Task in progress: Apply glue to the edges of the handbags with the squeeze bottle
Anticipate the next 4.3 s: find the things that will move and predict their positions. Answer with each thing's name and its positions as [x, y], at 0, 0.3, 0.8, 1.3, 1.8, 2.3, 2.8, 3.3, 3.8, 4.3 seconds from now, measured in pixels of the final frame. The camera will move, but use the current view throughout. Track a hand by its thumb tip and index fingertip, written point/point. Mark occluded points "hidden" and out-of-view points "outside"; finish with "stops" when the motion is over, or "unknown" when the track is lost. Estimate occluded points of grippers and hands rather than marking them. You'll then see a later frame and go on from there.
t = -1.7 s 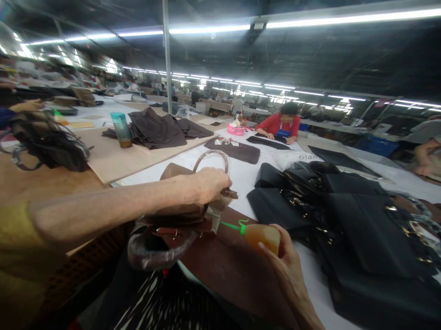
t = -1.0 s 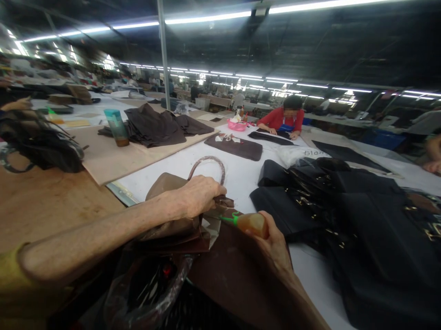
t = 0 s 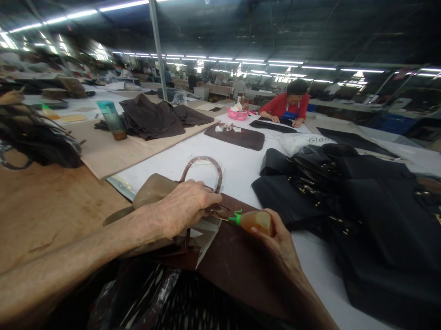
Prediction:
glue squeeze bottle with green nozzle: [258, 228] [259, 230] [258, 239] [257, 238] [258, 241] [256, 254] [255, 270] [253, 278] [256, 292] [253, 296]
brown handbag: [169, 225] [167, 229] [165, 234] [164, 235] [162, 237] [162, 238] [163, 239] stops
left hand: [206, 208]/[214, 211] [202, 219]/[215, 218] [202, 226]/[214, 225] [201, 226]/[216, 225] [203, 226]/[214, 226] [202, 227]/[213, 228] [201, 228]/[215, 224] [199, 230]/[213, 225] [197, 229]/[214, 226] [202, 229]/[214, 225]

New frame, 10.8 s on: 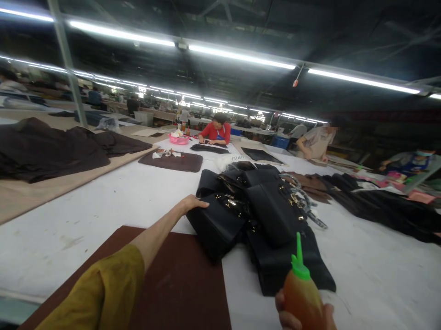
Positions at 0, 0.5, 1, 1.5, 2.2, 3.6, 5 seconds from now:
glue squeeze bottle with green nozzle: hidden hidden hidden [252, 267] [265, 227] [232, 205] [214, 208]
black handbag: [217, 223] [207, 200] [161, 229] [152, 240] [126, 300] [168, 286] [158, 299]
left hand: [209, 205]/[203, 206] [213, 176]/[211, 170] [133, 194]/[144, 188] [119, 223]/[129, 218] [112, 273]/[95, 283] [204, 275]/[204, 275] outside

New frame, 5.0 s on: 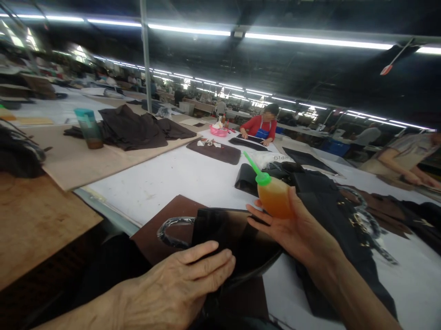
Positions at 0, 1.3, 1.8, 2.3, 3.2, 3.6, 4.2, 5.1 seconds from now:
glue squeeze bottle with green nozzle: [276, 196] [285, 250] [319, 253] [290, 243] [253, 231] [248, 234] [244, 235] [247, 245]
black handbag: [231, 247] [221, 246] [230, 248] [166, 268] [131, 285] stops
left hand: [206, 293]/[234, 287] [215, 234]/[204, 221] [211, 212]/[214, 213] [184, 218]/[188, 220] [161, 230]/[168, 235] [160, 229]/[167, 233] [164, 223]/[169, 229] [166, 221]/[172, 226]
right hand: [288, 186]/[264, 191] [307, 223]/[272, 229] [345, 233]/[298, 238] unknown

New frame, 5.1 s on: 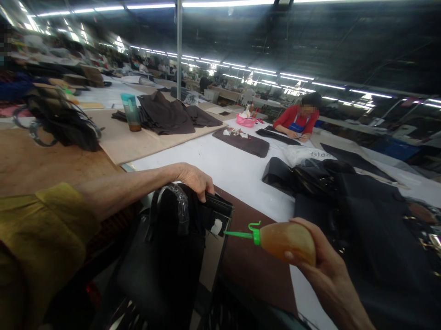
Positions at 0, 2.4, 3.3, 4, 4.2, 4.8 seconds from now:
glue squeeze bottle with green nozzle: [286, 242] [286, 239] [261, 229] [260, 227] [261, 231] [262, 238]
black handbag: [172, 252] [204, 194] [198, 217] [196, 223] [195, 227] [191, 240]
left hand: [201, 203]/[206, 208] [216, 174]/[219, 173] [210, 200]/[213, 199] [207, 205]/[210, 205] [205, 208]/[209, 208] [199, 222]/[202, 225]
right hand: [286, 246]/[291, 223] [288, 236]/[289, 225] [262, 230]/[267, 218] [261, 227]/[266, 217] [261, 231]/[266, 221] [264, 237]/[266, 228]

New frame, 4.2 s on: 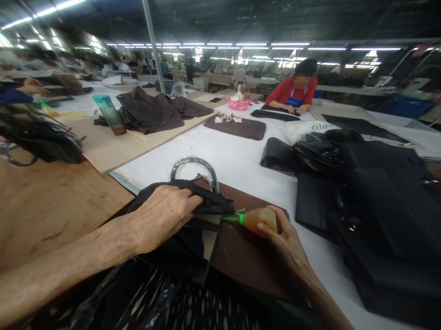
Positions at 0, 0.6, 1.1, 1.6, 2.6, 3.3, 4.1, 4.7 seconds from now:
glue squeeze bottle with green nozzle: [260, 221] [262, 229] [261, 233] [261, 234] [263, 262] [270, 291] [270, 300] [268, 276]
black handbag: [181, 231] [176, 246] [175, 247] [175, 247] [173, 252] [173, 249] [171, 250] [178, 243]
left hand: [190, 208]/[196, 206] [185, 225]/[189, 227] [185, 225]/[191, 227] [184, 228]/[189, 229] [186, 230]/[190, 228] [184, 227]/[188, 226] [184, 226]/[187, 228] [189, 216]/[194, 213]
right hand: [260, 222]/[265, 209] [262, 228]/[266, 217] [262, 231]/[265, 221] [262, 232]/[264, 224] [266, 260]/[264, 244] [273, 287]/[268, 268] [271, 291]/[261, 290] [268, 280]/[276, 256]

